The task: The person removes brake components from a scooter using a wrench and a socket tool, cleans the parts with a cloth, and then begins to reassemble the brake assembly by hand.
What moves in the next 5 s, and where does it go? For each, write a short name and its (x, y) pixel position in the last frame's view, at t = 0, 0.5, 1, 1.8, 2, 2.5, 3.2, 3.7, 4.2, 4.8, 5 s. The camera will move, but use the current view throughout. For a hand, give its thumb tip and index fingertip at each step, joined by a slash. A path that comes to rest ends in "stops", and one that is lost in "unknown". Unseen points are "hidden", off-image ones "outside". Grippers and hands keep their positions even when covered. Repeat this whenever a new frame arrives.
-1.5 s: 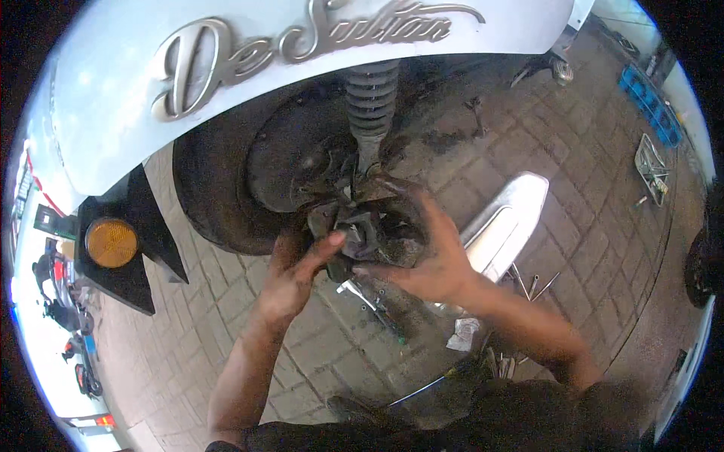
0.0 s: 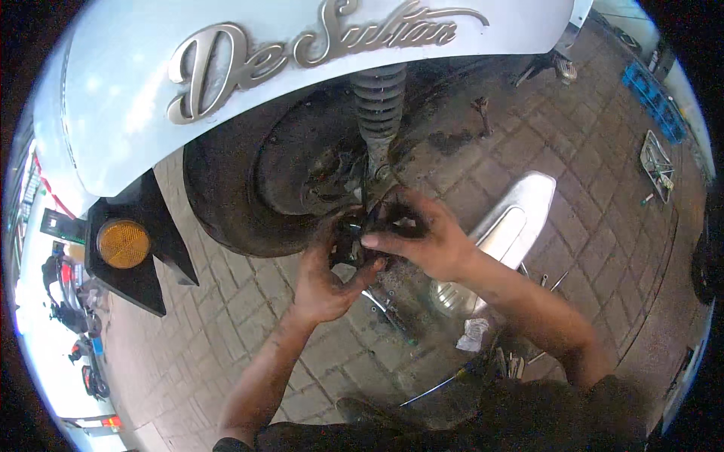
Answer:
black brake caliper: (368, 234) (376, 237) (369, 236) (381, 242) (387, 242) (349, 243) (345, 241) (355, 243) (360, 239) (372, 236) (376, 233)
small crumpled plastic bag: (472, 334) (472, 334) (472, 334) (472, 334) (472, 334) (475, 331) (479, 327) (498, 309) (515, 302) (531, 308) (531, 308)
left hand: (380, 264)/(354, 210) (384, 274)/(357, 211) (374, 262)/(350, 207) (367, 236)/(345, 205) (387, 238)/(356, 204) (335, 238)/(343, 220) (314, 227)/(337, 214) (326, 224)/(347, 212) (330, 226)/(345, 209) (340, 224)/(361, 212) (348, 223)/(370, 212)
right hand: (372, 243)/(374, 217) (389, 248)/(386, 208) (409, 248)/(405, 205) (392, 289)/(401, 217) (391, 293)/(401, 223) (460, 342)/(448, 327) (484, 327)/(487, 308) (499, 313)/(504, 304) (524, 306)/(523, 280) (500, 321)/(495, 305) (503, 323)/(499, 309)

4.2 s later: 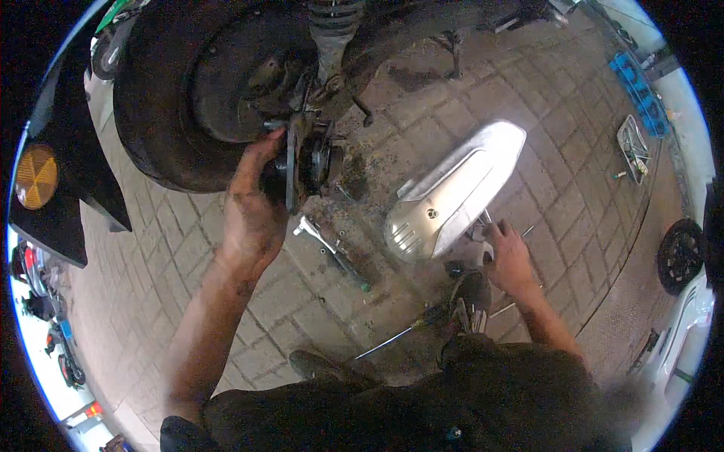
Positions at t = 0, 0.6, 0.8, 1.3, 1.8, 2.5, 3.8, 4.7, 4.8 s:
black brake caliper: (302, 162) (316, 159) (322, 157) (331, 162) (327, 164) (332, 163) (327, 163) (322, 158) (321, 159)
black brake pad: (457, 268) (462, 262) (464, 260) (378, 169) (341, 149) (435, 84) (340, 137) hidden hidden
small crumpled plastic bag: (480, 249) (499, 255) stops
left hand: (267, 146)/(288, 129) (279, 144)/(306, 133) (289, 144)/(317, 134) (312, 166)/(320, 141) (297, 153)/(318, 141) (297, 151)/(322, 140) (293, 139)/(324, 133) (286, 134)/(317, 129) (286, 133)/(319, 128)
right hand: (487, 256)/(486, 229) (459, 270)/(455, 253) (463, 273)/(459, 258) (392, 175)/(417, 126) (365, 199)/(355, 139) (434, 124)/(459, 63) (364, 196)/(364, 111) (349, 195)/(351, 102) (352, 188)/(351, 106)

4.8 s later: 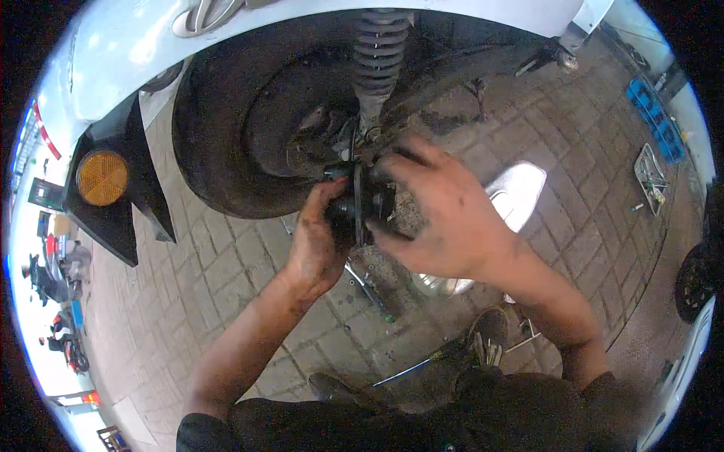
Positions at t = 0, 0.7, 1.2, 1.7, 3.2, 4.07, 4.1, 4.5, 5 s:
black brake caliper: (361, 202) (361, 201) (348, 202) (352, 202) (355, 193) (326, 205) (321, 207) (312, 198) (315, 203)
black brake pad: hidden hidden hidden hidden (369, 184) (335, 200) (331, 199) (318, 196) (323, 198)
small crumpled plastic bag: (516, 291) (516, 291) (516, 291) (516, 291) (516, 291) (516, 291) (516, 291) (516, 291) (502, 278)
left hand: (332, 177)/(360, 174) (333, 178)/(360, 175) (321, 176)/(357, 169) (323, 177)/(361, 171) (316, 171)/(357, 167) (282, 190)/(317, 176) (277, 190)/(315, 174) (265, 184)/(311, 162) (271, 181)/(313, 166)
right hand: (388, 231)/(390, 162) (382, 225)/(387, 150) (382, 227)/(379, 168) (384, 229)/(375, 165) (368, 214)/(366, 138) (482, 276)/(482, 253) (489, 277)/(490, 255) (529, 288)/(532, 276) (501, 272)/(503, 261)

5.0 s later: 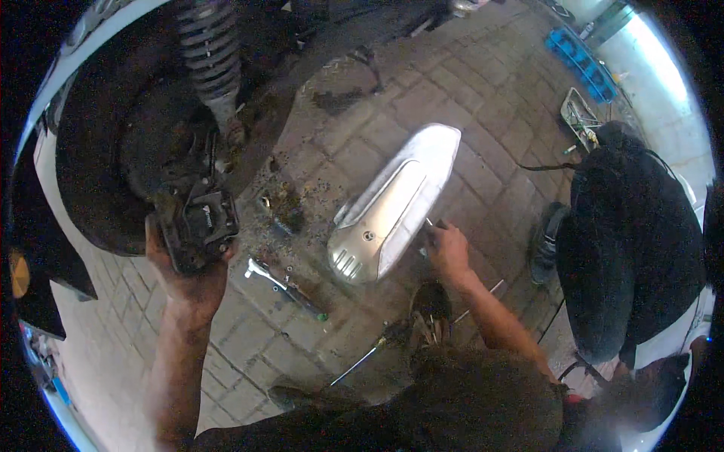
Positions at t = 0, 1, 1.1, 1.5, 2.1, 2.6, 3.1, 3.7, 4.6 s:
black brake caliper: (197, 227) (229, 219) (229, 212) (224, 220) (241, 207) (217, 217) (208, 215) (230, 213) (238, 214)
small crumpled plastic bag: (430, 251) (405, 261) (380, 268) (327, 331) stops
silver brake pad pin: hidden hidden (372, 229) (263, 206) (291, 204) (256, 220) (253, 225) (276, 210) (282, 214)
left hand: (151, 217)/(186, 188) (175, 202)/(210, 181) (172, 198)/(211, 177) (174, 201)/(225, 177) (186, 203)/(244, 175) (204, 213)/(213, 180) (178, 201)/(204, 179) (176, 201)/(216, 177) (201, 205)/(220, 186)
right hand: (430, 243)/(430, 231) (402, 242)/(394, 217) (379, 233)/(372, 209) (291, 209)/(303, 179) (308, 217)/(310, 194) (278, 234)/(271, 205) (297, 247)/(271, 217) (270, 238)/(270, 180) (277, 251)/(256, 180)

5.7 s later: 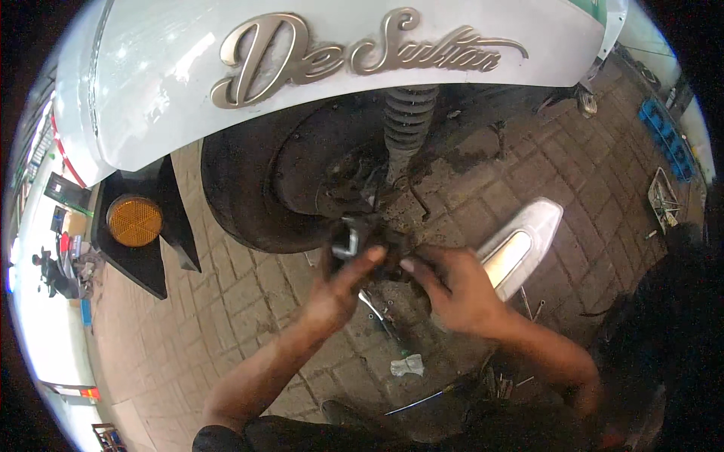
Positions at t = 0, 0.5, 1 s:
black brake caliper: (369, 246) (375, 245) (354, 249)
left hand: (370, 248)/(365, 226) (366, 246)/(369, 229) (349, 241)/(365, 225)
right hand: (414, 273)/(413, 254) (420, 282)/(417, 248) (535, 275)/(539, 264)

